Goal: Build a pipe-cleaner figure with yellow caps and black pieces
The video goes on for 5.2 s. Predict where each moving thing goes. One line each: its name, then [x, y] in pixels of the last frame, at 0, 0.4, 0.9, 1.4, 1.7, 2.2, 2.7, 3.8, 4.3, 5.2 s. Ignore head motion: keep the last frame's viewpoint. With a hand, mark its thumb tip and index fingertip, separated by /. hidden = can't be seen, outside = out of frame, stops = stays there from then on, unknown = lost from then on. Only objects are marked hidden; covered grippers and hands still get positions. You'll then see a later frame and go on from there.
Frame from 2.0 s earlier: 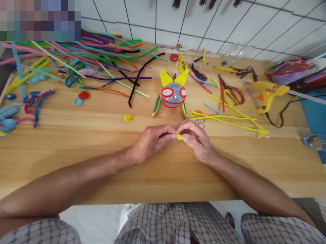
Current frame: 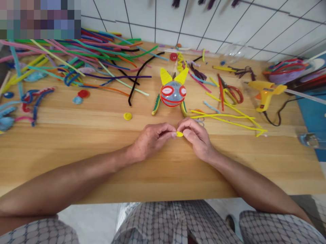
right hand: [183, 130]/[178, 134] [182, 130]/[178, 134] [182, 130]/[178, 133] [181, 130]/[179, 135] [182, 129]/[180, 136] [182, 128]/[180, 136] [182, 128]/[180, 136] [176, 136]/[179, 134] stops

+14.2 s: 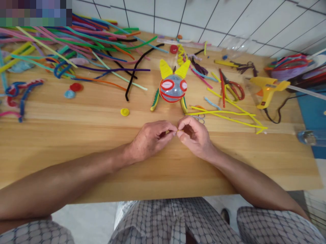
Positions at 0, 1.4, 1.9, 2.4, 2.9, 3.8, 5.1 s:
small yellow pipe-cleaner coil: [178, 131] [178, 130] [179, 131] [177, 125] [177, 124] [176, 127] [176, 128]
left hand: [172, 133]/[176, 135] [171, 132]/[175, 133] [174, 132]/[174, 134] [175, 127]/[172, 129] [175, 127]/[173, 128] [174, 128]/[174, 130] [174, 127]/[173, 127]
right hand: [178, 133]/[180, 132] [176, 132]/[179, 129] [183, 123]/[182, 128] [181, 123]/[184, 124] [177, 125]/[179, 127] [177, 129]/[180, 132] [176, 129]/[180, 132]

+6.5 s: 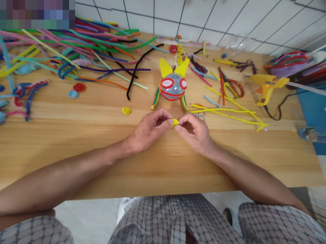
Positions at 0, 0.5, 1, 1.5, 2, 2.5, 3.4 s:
small yellow pipe-cleaner coil: [175, 122] [177, 126] hidden hidden hidden [166, 124] hidden
left hand: [174, 122]/[170, 123] [175, 127]/[173, 128] [177, 132]/[175, 131] [183, 136]/[175, 134] [182, 135]/[172, 136] [168, 113]/[162, 122] [166, 129]/[163, 121]
right hand: [176, 126]/[180, 127] [177, 125]/[178, 128] [173, 130]/[181, 127] [172, 134]/[180, 131] [172, 133]/[180, 131] [188, 118]/[186, 120] [180, 119]/[181, 121]

